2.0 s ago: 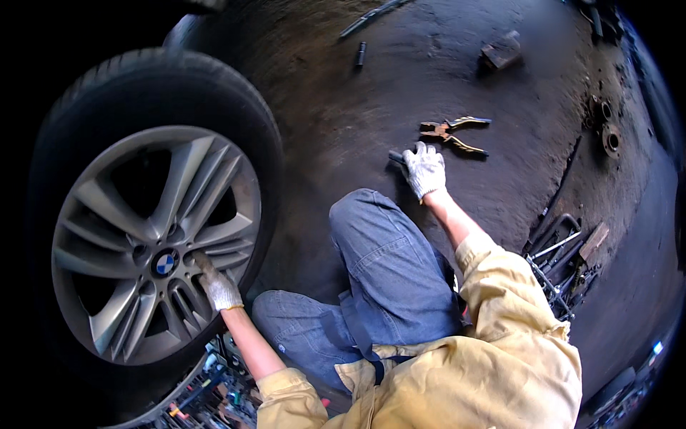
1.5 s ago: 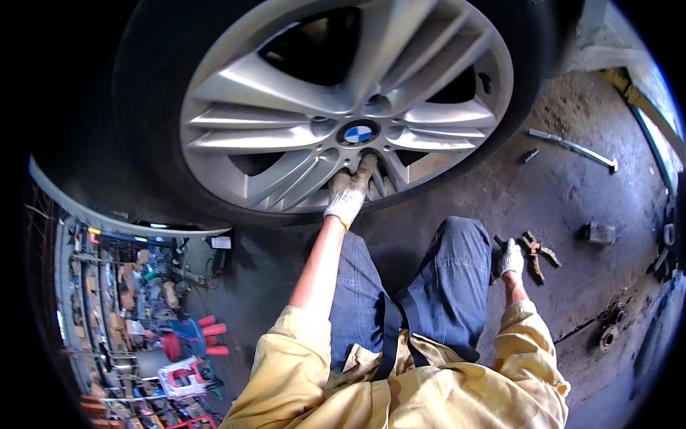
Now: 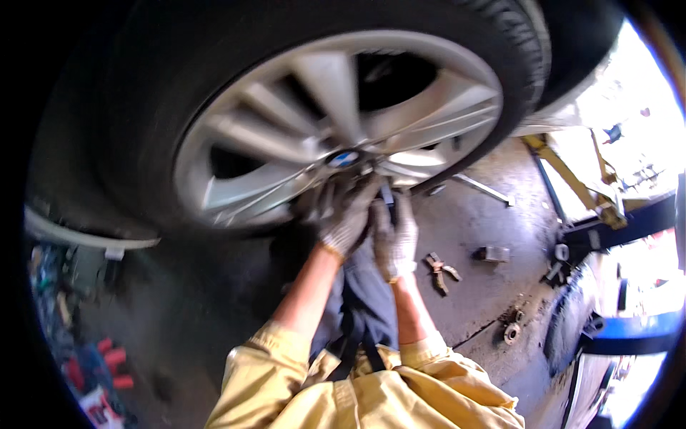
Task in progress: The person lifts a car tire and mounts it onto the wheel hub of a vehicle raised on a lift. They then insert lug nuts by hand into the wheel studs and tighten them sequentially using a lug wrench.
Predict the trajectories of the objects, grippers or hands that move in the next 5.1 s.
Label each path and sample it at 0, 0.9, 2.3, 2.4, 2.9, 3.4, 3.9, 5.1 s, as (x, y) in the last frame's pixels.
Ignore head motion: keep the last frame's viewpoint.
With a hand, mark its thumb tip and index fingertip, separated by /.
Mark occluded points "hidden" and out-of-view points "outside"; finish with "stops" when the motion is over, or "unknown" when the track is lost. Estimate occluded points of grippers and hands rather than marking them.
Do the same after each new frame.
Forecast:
deep metal lug socket: (386, 193) (376, 171) (377, 173) (378, 171) (375, 170) (376, 170) (377, 170) (372, 173)
left hand: (376, 187)/(380, 170) (363, 180)/(367, 167) (369, 175)/(383, 168) (371, 171)/(383, 163) (365, 172)/(378, 166) stops
right hand: (375, 202)/(385, 188) (372, 188)/(387, 177) (373, 186)/(375, 171) (386, 182)/(376, 173) (380, 182)/(384, 179) (374, 191)/(383, 179) (382, 193)/(389, 178) (379, 185)/(377, 179)

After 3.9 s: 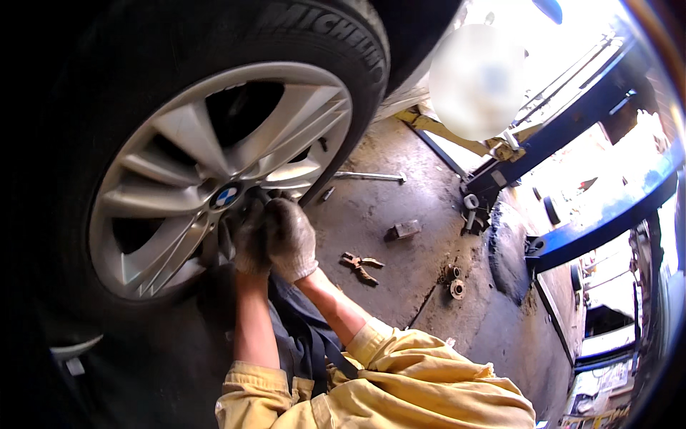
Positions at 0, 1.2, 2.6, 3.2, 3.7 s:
BMW alloy wheel with tire: (218, 177) (216, 177) (213, 170) (217, 163) (219, 165)
left hand: (250, 206)/(259, 188) (250, 203)/(257, 193) (193, 272)/(196, 263) (233, 212)/(213, 213) (236, 209)/(214, 210)
right hand: (271, 217)/(273, 201) (266, 210)/(264, 205) (257, 217)/(264, 195) (267, 198)/(264, 189) (257, 198)/(259, 190)

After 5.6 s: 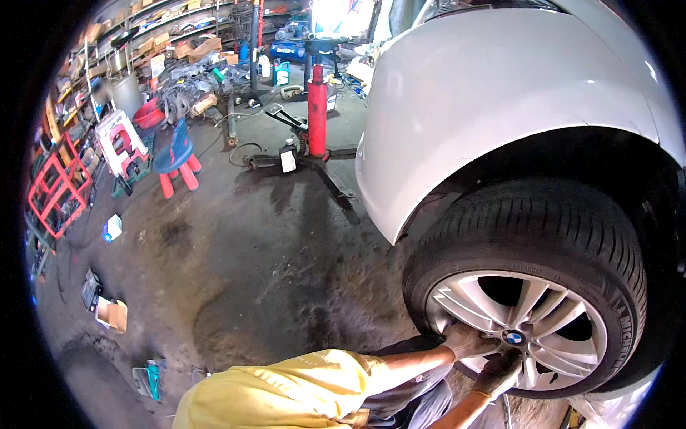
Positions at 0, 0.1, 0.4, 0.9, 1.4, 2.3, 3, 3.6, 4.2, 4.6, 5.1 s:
BMW alloy wheel with tire: (520, 311) (520, 312) (519, 312) (515, 319) (516, 323) (518, 326) (521, 333) (516, 324) stops
left hand: (494, 337)/(491, 325) (494, 338)/(489, 326) (493, 345)/(484, 324) (490, 335)/(488, 326) (492, 336)/(489, 329) (499, 342)/(493, 326) (492, 344)/(486, 328) (487, 347)/(478, 324) stops

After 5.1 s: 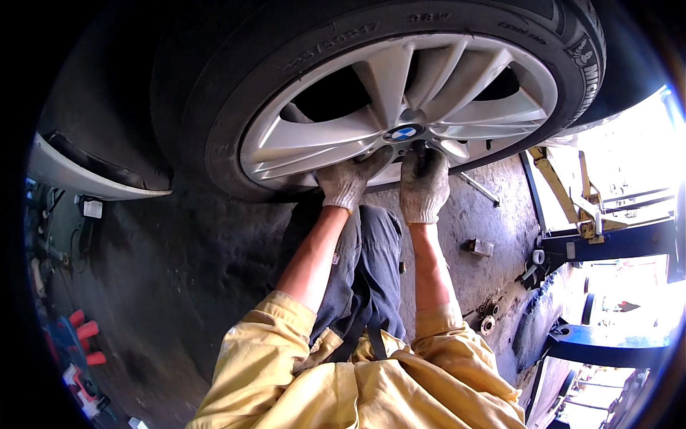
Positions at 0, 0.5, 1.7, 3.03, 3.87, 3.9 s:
BMW alloy wheel with tire: (394, 107) (395, 108) (394, 108) (372, 99) (350, 84) (353, 83)
deep metal lug socket: (420, 149) (420, 148) (419, 147) (393, 169) hidden hidden
left hand: (383, 152)/(354, 138) (385, 154)/(352, 140) (380, 153)/(349, 141) (354, 163)/(342, 141) (333, 152)/(321, 141) (334, 153)/(320, 139)
right hand: (412, 149)/(424, 149) (416, 149)/(417, 150) (410, 147)/(414, 150) (386, 175)/(383, 182) (418, 116)/(403, 134) (420, 124)/(407, 139)

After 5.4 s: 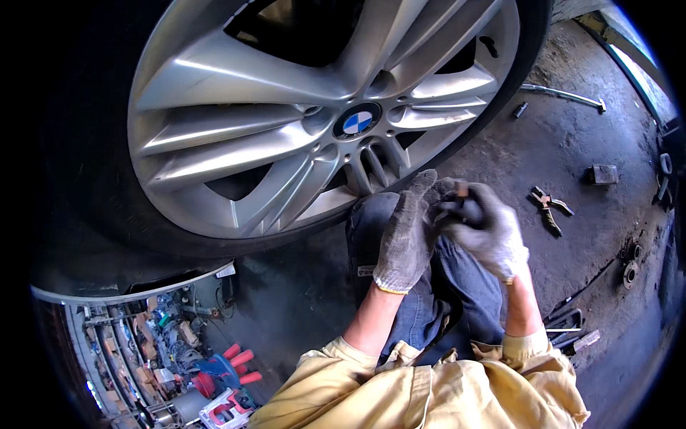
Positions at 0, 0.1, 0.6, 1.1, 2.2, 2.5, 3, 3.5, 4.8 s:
deep metal lug socket: (448, 210) (424, 211) (384, 213) (385, 174) (342, 126) (342, 123) (352, 116) stops
rusty lug bolt: (461, 191) (419, 189) (356, 197) (361, 147) hidden hidden hidden hidden hidden
left hand: (412, 200)/(429, 179) (396, 199)/(419, 180) (357, 210)/(374, 185) (354, 187)/(376, 159) (359, 131)/(346, 104) (345, 132)/(355, 103) (350, 128)/(359, 102) (335, 134)/(352, 107) (335, 133)/(352, 107)
right hand: (457, 225)/(466, 192) (422, 229)/(433, 190) (397, 239)/(398, 207) (385, 194)/(396, 164) (338, 148)/(349, 125) (342, 154)/(356, 125) (349, 142)/(370, 119) (352, 142)/(368, 120) (349, 146)/(366, 126)

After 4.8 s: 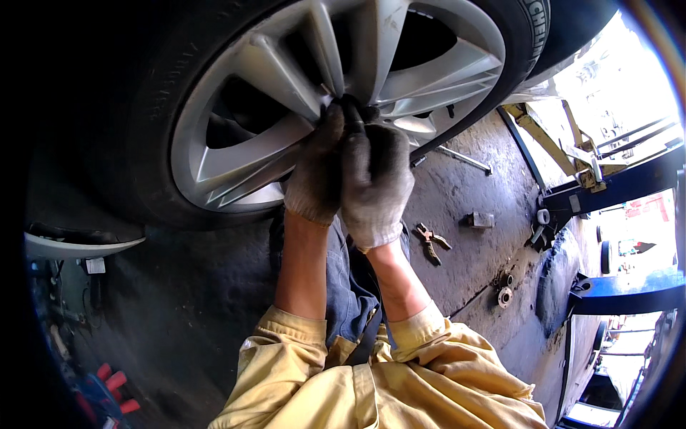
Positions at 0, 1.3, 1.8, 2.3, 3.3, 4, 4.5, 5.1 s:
left hand: (328, 125)/(349, 110) (332, 148)/(338, 128) (323, 151)/(344, 136) (341, 143)/(351, 130) (317, 142)/(348, 128) (317, 146)/(347, 132) (341, 160)/(350, 131) (333, 160)/(343, 149)
right hand: (352, 138)/(363, 128) (360, 130)/(365, 122) (347, 133)/(361, 123) (350, 127)/(353, 117) (341, 119)/(353, 108) (344, 117)/(349, 108) (341, 126)/(355, 111) (355, 107)/(362, 101)

